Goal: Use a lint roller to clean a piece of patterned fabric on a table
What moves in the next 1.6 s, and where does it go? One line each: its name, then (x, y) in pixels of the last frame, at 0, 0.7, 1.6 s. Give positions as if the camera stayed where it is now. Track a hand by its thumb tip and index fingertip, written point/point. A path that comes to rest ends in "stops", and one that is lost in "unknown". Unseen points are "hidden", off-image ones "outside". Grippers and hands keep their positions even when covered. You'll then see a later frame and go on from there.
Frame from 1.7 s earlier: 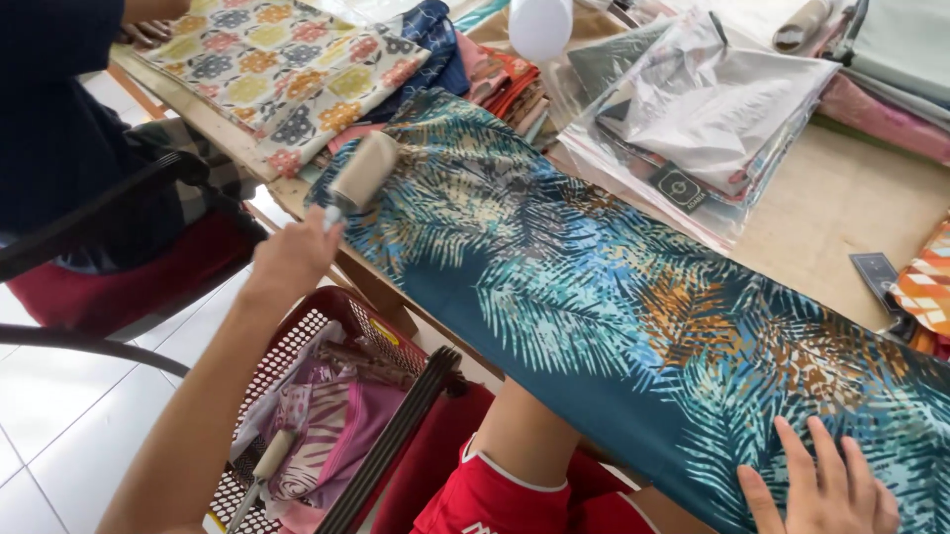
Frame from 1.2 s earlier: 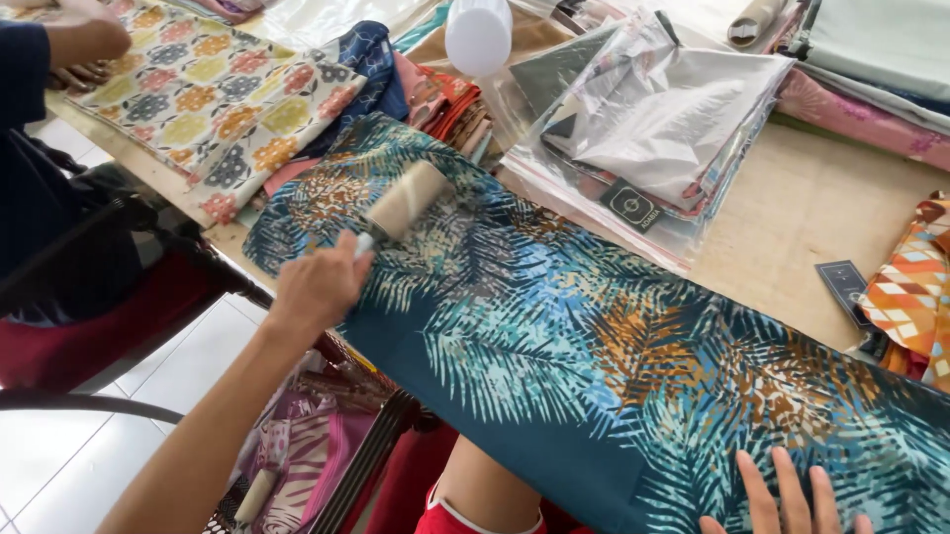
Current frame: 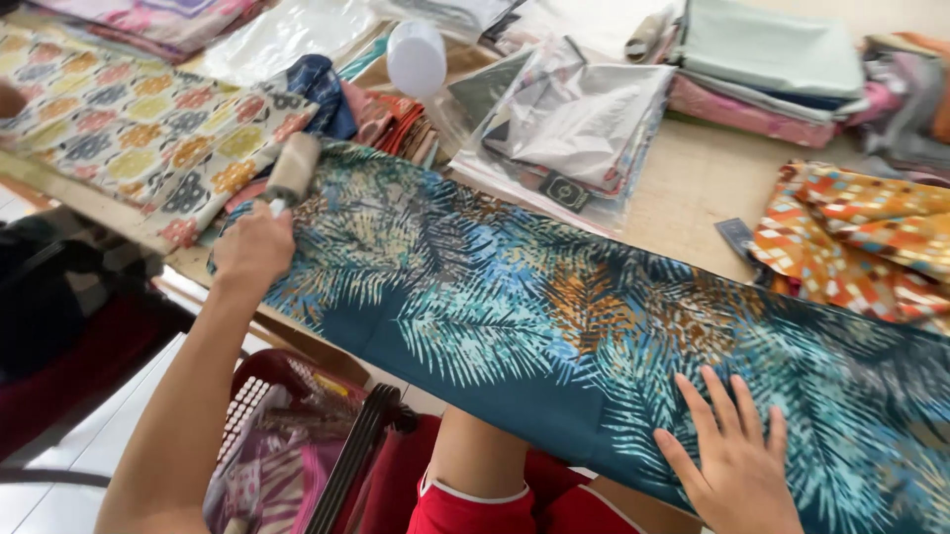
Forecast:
lint roller with white handle: (291, 177) (533, 279) (332, 175)
left hand: (286, 211)/(265, 221) (553, 369)/(552, 346) (363, 268)/(315, 230)
right hand: (662, 437)/(681, 380) (519, 344)/(524, 314) (386, 189)/(372, 168)

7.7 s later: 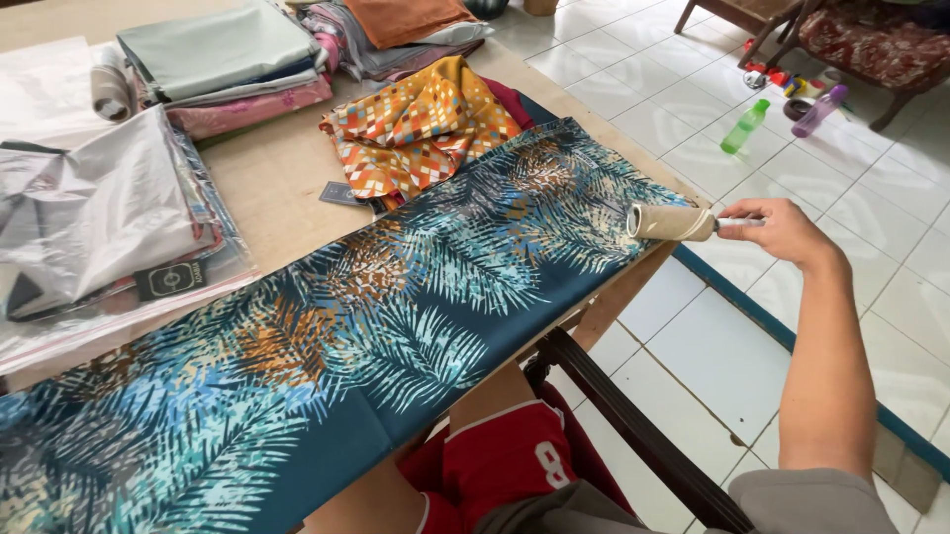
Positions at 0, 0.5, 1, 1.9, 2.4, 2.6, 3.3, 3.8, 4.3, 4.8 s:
lint roller with white handle: (683, 223) (618, 254) (547, 285) (439, 437) (365, 436) (355, 438) (317, 473) (301, 454) outside outside
right hand: (718, 233)/(717, 221) (653, 247)/(644, 234) (580, 273)/(568, 258) (468, 398)/(453, 386) (418, 406)/(398, 385) (410, 415)/(396, 391) (424, 414)/(399, 393) (414, 416)/(398, 384) (412, 394)/(401, 365) (417, 383)/(407, 355)

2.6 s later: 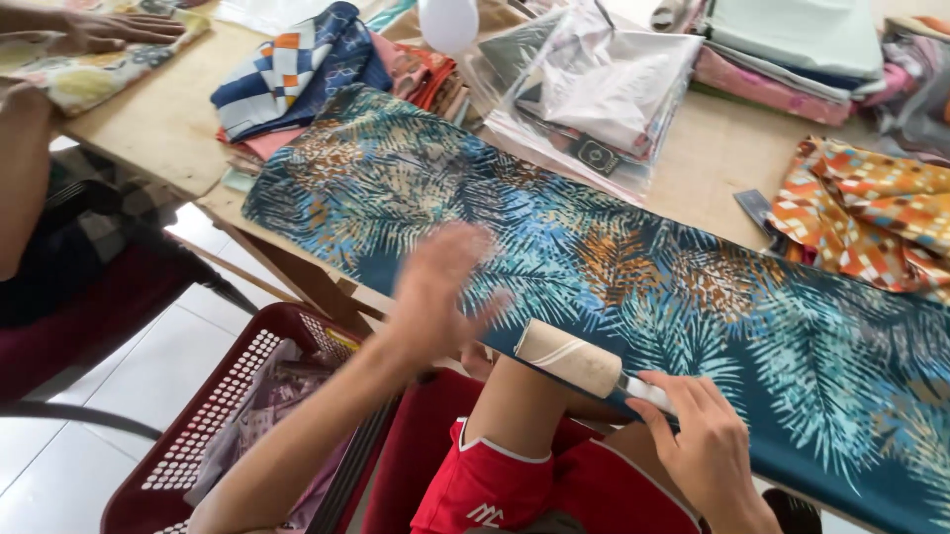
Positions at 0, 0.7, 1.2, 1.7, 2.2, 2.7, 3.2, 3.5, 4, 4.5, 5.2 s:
lint roller with white handle: (583, 366) (550, 356) (555, 335) (448, 343) (375, 261) (301, 208) (331, 296) (459, 314) (438, 284) (376, 259) (356, 196)
left hand: (501, 295)/(501, 256) (593, 372)/(597, 371) (623, 368)/(617, 375) (501, 353)/(504, 363) (418, 283)/(417, 291) (341, 243)/(352, 234) (391, 335)/(399, 332) (495, 389)/(497, 378) (427, 350)/(406, 378) (344, 315)/(329, 332) (329, 250)/(302, 257)
right hand: (634, 403)/(644, 377) (642, 415)/(647, 382) (635, 407)/(654, 376) (652, 394)/(673, 369) (653, 390)/(671, 366) (657, 387)/(674, 365) (621, 405)/(626, 377) (496, 408)/(495, 392) (411, 350)/(407, 356) (606, 357)/(617, 316) (682, 369)/(732, 335)

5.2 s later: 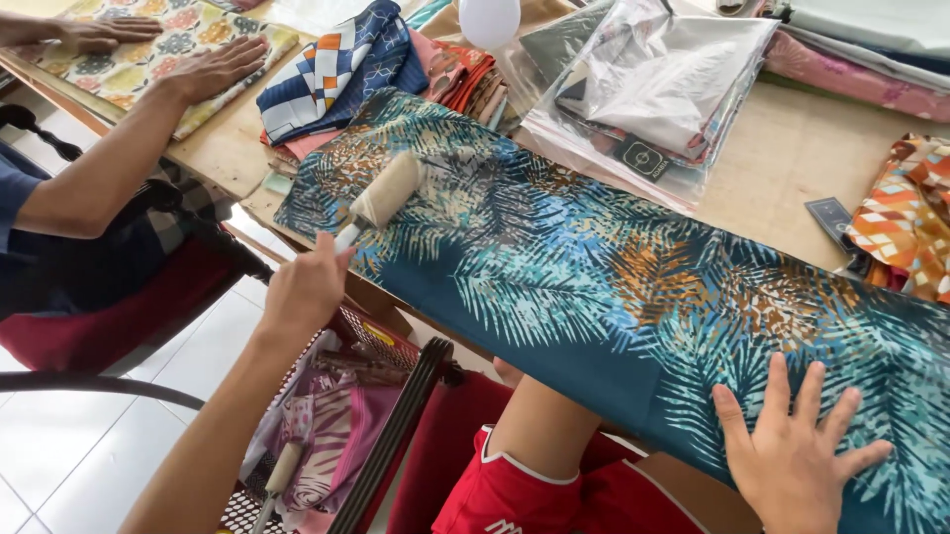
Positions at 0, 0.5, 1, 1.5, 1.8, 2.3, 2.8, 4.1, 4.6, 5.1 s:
lint roller with white handle: (380, 199) (388, 167) (371, 119) (356, 111) (402, 121) (530, 294) (460, 316) outside outside (524, 280)
left hand: (352, 252)/(327, 258) (354, 219)/(339, 228) (349, 166)/(333, 179) (341, 151)/(317, 159) (372, 173)/(359, 186) (496, 379)/(504, 392) (399, 239)/(402, 230) unknown
right hand: (718, 395)/(780, 361) (719, 396)/(776, 357) (716, 397)/(775, 356) (717, 398)/(775, 357) (720, 393)/(773, 358) (549, 450)/(554, 386) (428, 390)/(439, 400) outside outside (519, 368)/(540, 364)

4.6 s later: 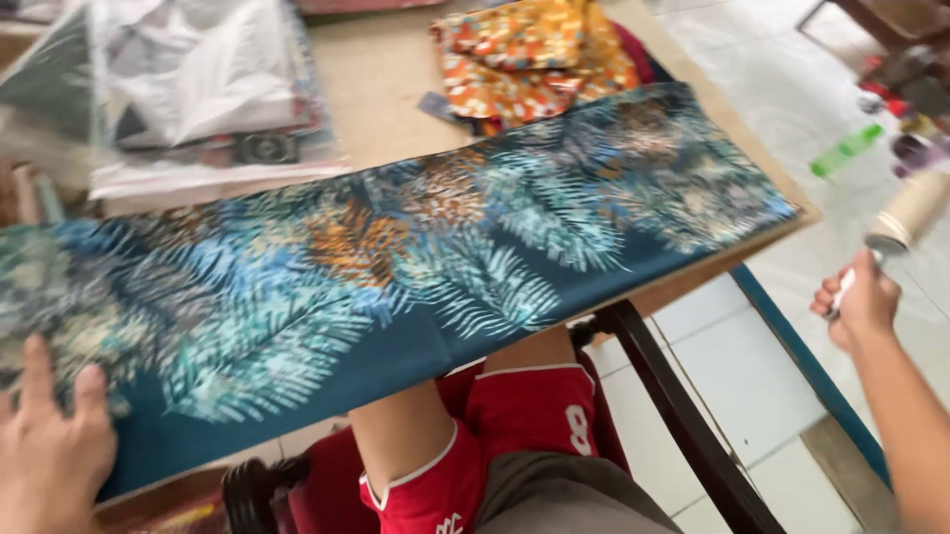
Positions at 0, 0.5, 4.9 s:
lint roller with white handle: (900, 223) (243, 351) (712, 98)
left hand: (91, 366)/(24, 343) (15, 332)/(1, 357) (5, 339)/(16, 380)
right hand: (854, 249)/(846, 274) (317, 424)/(335, 399) (710, 140)/(723, 151)

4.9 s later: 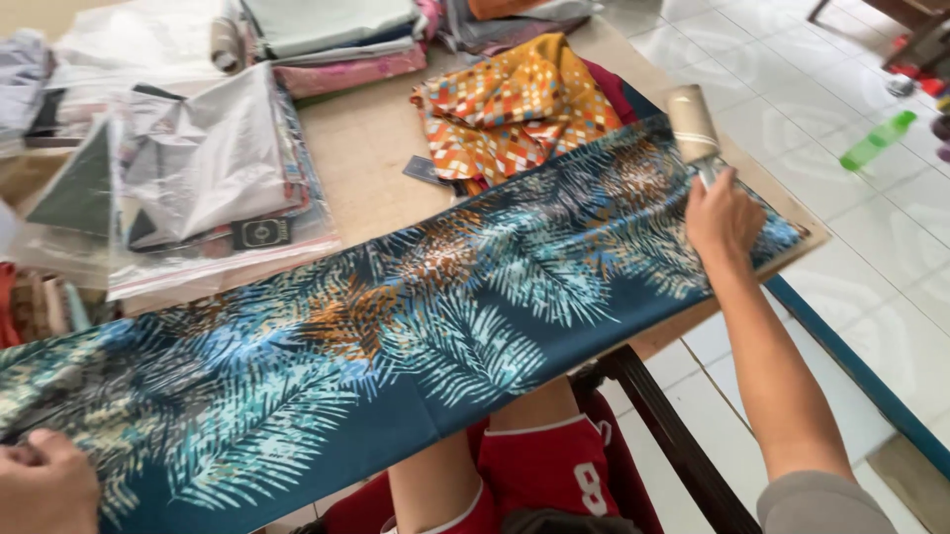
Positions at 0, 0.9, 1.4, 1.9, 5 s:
lint roller with white handle: (695, 133) (698, 136) (623, 242) (750, 194) (775, 220)
right hand: (698, 175)/(715, 185) (702, 178)/(728, 184) (657, 277)/(682, 281) (752, 246)/(781, 263) (787, 260)/(808, 280)

